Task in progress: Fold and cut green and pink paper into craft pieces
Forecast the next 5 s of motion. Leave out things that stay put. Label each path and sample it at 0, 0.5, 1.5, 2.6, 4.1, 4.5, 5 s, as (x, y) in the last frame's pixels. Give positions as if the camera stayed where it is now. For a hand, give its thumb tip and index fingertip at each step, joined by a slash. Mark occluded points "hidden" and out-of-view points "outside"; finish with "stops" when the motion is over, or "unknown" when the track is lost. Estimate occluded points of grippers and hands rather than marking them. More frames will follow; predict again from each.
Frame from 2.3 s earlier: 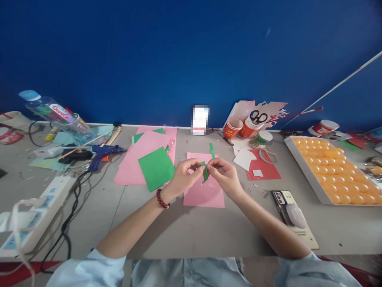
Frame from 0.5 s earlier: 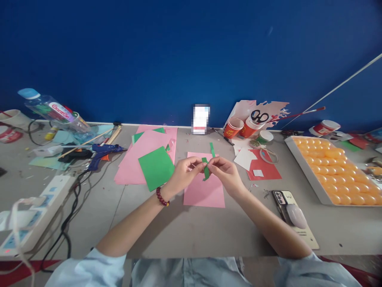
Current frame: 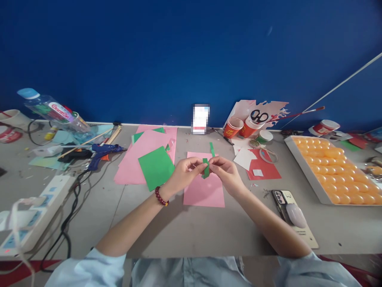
narrow green paper strip: (207, 169) (206, 169) (203, 170) (204, 170) (180, 146) (191, 148) (206, 154)
left hand: (208, 165)/(206, 173) (208, 165)/(205, 174) (204, 168)/(199, 173) (206, 166)/(201, 173) (185, 147)/(182, 147) (189, 156)/(193, 156) (203, 172)/(206, 174)
right hand: (210, 164)/(210, 167) (209, 165)/(210, 167) (207, 166)/(208, 169) (208, 166)/(209, 169) (202, 142)/(200, 142) (201, 138)/(196, 144) (203, 146)/(202, 150)

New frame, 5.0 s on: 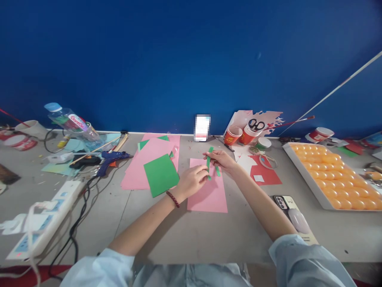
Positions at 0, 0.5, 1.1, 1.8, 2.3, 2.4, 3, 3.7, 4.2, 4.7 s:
green paper square: (161, 175) (161, 175) (161, 175) (161, 172) (175, 180) (181, 188) (189, 175) (191, 155) (171, 182) (166, 184)
large pink paper sheet: (149, 163) (149, 163) (149, 163) (149, 163) (149, 163) (149, 163) (151, 165) (160, 178) (162, 177) (165, 180)
left hand: (206, 177)/(209, 179) (212, 189)/(212, 191) (195, 195)/(201, 187) (167, 187)/(172, 187) (165, 170)/(165, 169) (167, 169)/(167, 168) (161, 172)/(162, 172) (162, 179)/(161, 172) (149, 174)/(150, 167) (158, 180)/(151, 165)
right hand: (206, 152)/(205, 156) (207, 153)/(208, 156) (207, 156)/(211, 160) (213, 162)/(210, 159) (198, 174)/(190, 171) (195, 177)/(191, 175) (198, 171)/(200, 171) (204, 159)/(204, 158) (188, 177)/(180, 179) (181, 181)/(175, 178)

